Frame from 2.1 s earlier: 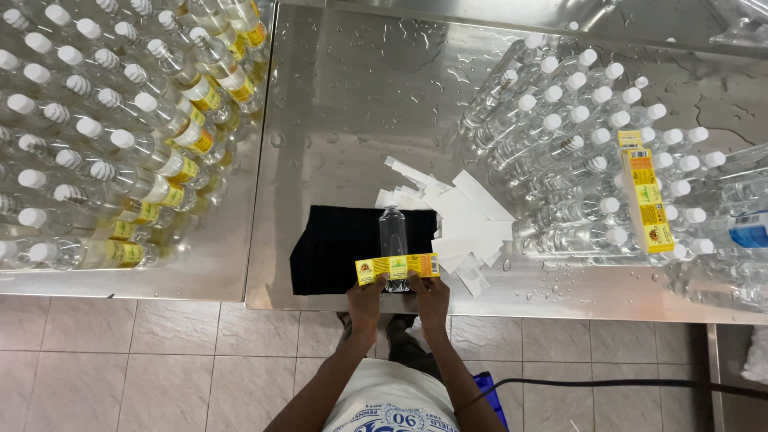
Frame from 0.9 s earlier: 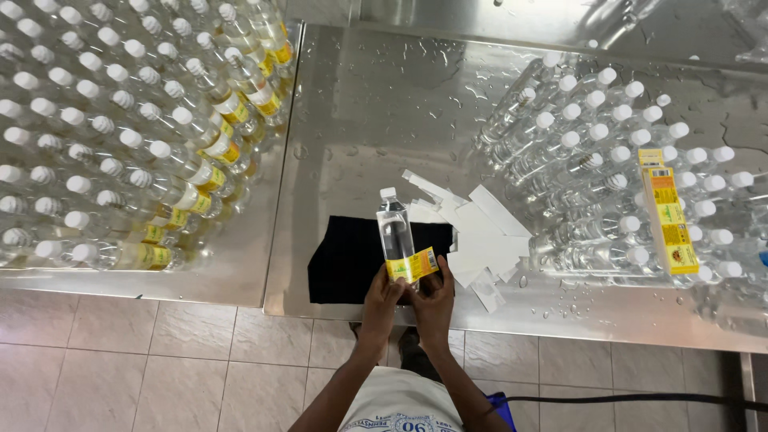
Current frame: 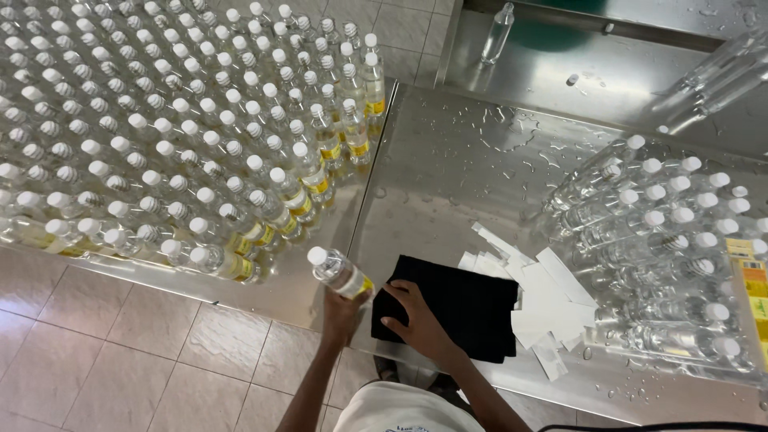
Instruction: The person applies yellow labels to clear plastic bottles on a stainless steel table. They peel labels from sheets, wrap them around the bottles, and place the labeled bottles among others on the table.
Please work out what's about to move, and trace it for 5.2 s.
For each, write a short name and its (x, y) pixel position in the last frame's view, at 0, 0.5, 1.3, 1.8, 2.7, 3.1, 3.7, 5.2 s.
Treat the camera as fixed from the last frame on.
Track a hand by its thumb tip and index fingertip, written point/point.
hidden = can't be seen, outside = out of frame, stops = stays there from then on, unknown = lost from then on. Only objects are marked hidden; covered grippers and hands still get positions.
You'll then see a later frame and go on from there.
clear plastic bottle with white cap: (342, 275) (267, 259) (260, 254) stops
yellow label: (355, 284) (280, 262) (272, 260) stops
yellow label: (756, 300) (756, 300) (756, 300) (756, 300) (751, 310) (730, 302) (692, 262) (527, 380)
left hand: (372, 291)/(359, 272) (294, 260)/(248, 272) (379, 300)/(355, 291) (566, 342)/(535, 319) (599, 382)/(573, 365) outside/(551, 420) (546, 426)/(536, 411) (496, 365)/(495, 360)
right hand: (383, 319)/(384, 286) (462, 343)/(466, 325) outside outside (734, 324)/(736, 302) (731, 308)/(740, 287) (706, 265)/(694, 252) (524, 360)/(510, 350)

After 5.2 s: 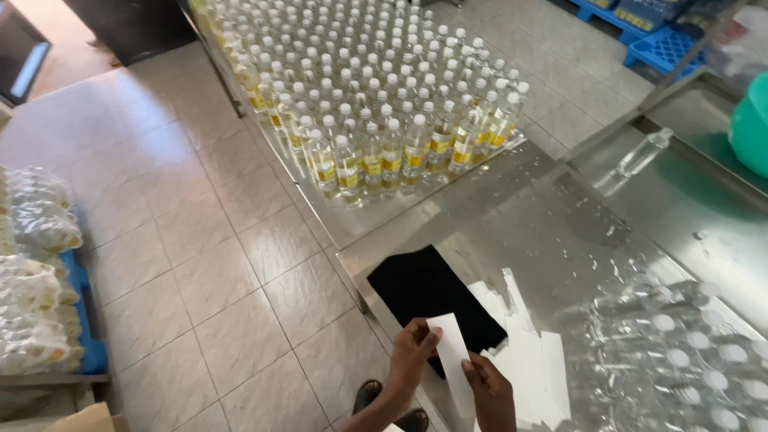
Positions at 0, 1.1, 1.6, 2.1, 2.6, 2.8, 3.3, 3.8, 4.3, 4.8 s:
yellow label: (454, 360) (456, 293) (454, 288) (476, 302) (528, 383) (541, 404) (542, 420) (521, 412) (498, 348) (460, 333)
white label backing paper: (454, 360) (456, 299) (454, 295) (475, 307) (524, 386) (535, 406) (534, 420) (515, 414) (495, 352) (478, 337)
left hand: (439, 328)/(441, 330) (450, 283)/(455, 287) (444, 265)/(448, 269) (443, 270)/(431, 246) (523, 387)/(544, 368) (537, 405)/(556, 393) (541, 415)/(558, 408) (523, 382)/(526, 383) (495, 335)/(498, 339) (478, 327)/(477, 333)
right hand: (465, 362)/(461, 354) (446, 297)/(464, 285) (436, 310)/(459, 295) (494, 340)/(517, 333) (526, 394)/(538, 392) (539, 413)/(536, 404) (549, 428)/(545, 417) (550, 409)/(547, 405) (491, 349)/(507, 341) (494, 343)/(486, 339)

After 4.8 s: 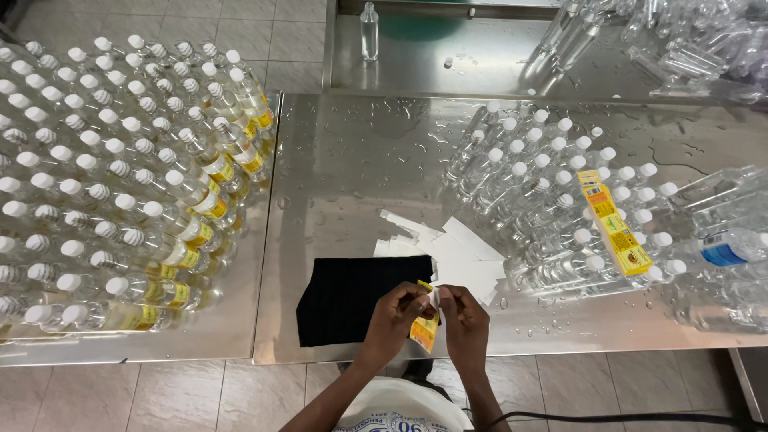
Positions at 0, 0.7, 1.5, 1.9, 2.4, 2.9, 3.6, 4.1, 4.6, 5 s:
clear plastic bottle with white cap: (554, 274) (554, 274) (554, 274) (554, 274) (554, 274) (554, 274) (554, 274) (554, 274) (445, 295) (374, 299)
yellow label: (425, 322) (438, 280) (506, 275) (533, 297) (518, 311) (485, 313) (463, 297) (406, 291) (341, 298) (333, 324)
white label backing paper: (433, 302) (443, 277) (506, 275) (533, 297) (513, 306) (485, 313) (458, 293) (393, 285) (329, 294) (320, 292)
left hand: (427, 298)/(429, 301) (433, 273)/(435, 270) (497, 294)/(461, 263) (548, 313)/(528, 274) (512, 287)/(522, 288) (455, 274)/(461, 276) (450, 287)/(468, 281) (390, 292)/(388, 284) (325, 301)/(330, 291) (319, 292)/(345, 286)
right hand: (445, 292)/(437, 295) (505, 278)/(507, 264) (534, 285)/(529, 286) (534, 294)/(527, 291) (521, 303)/(513, 297) (540, 313)/(519, 294) (485, 302)/(470, 292) (545, 262)/(583, 275) (440, 288)/(461, 280) (360, 292)/(390, 270)

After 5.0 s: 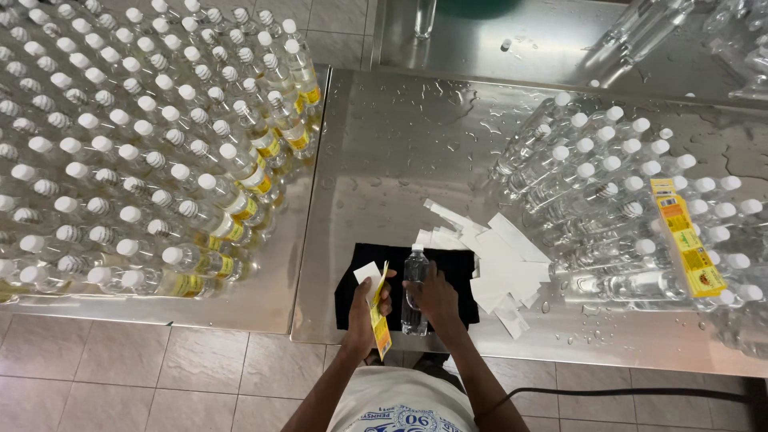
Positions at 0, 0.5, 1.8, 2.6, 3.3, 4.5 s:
yellow label: (380, 312) (399, 328) (572, 309) (435, 288) (418, 308) (419, 311)
white label backing paper: (370, 278) (401, 281) hidden hidden hidden hidden
left hand: (369, 279)/(394, 275) (403, 281)/(409, 306) (555, 308)/(558, 295) (416, 293)/(414, 296) (403, 316)/(400, 317) (407, 316)/(406, 320)
right hand: (403, 281)/(434, 261) (425, 295)/(420, 293) (598, 300)/(592, 298) (453, 303)/(450, 299) (436, 316)/(434, 314) (417, 313)/(434, 314)

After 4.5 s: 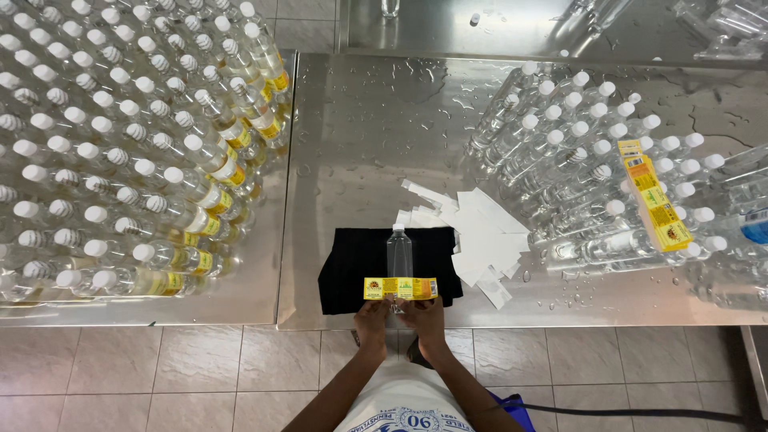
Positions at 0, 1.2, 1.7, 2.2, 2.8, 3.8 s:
clear plastic bottle with white cap: (400, 269) (258, 285) (256, 201) (249, 151) (257, 111) (257, 111)
yellow label: (401, 288) (290, 288) (266, 209) (259, 164) (270, 123) (270, 123)
left hand: (391, 295)/(390, 299) (309, 296)/(299, 274) (283, 205)/(246, 192) (271, 163)/(243, 168) (366, 228)/(349, 215) (483, 133)/(478, 100)
right hand: (399, 290)/(416, 291) (296, 311)/(299, 260) (419, 293)/(429, 268) (450, 307)/(458, 289) (665, 262)/(670, 254) (675, 226)/(684, 222)

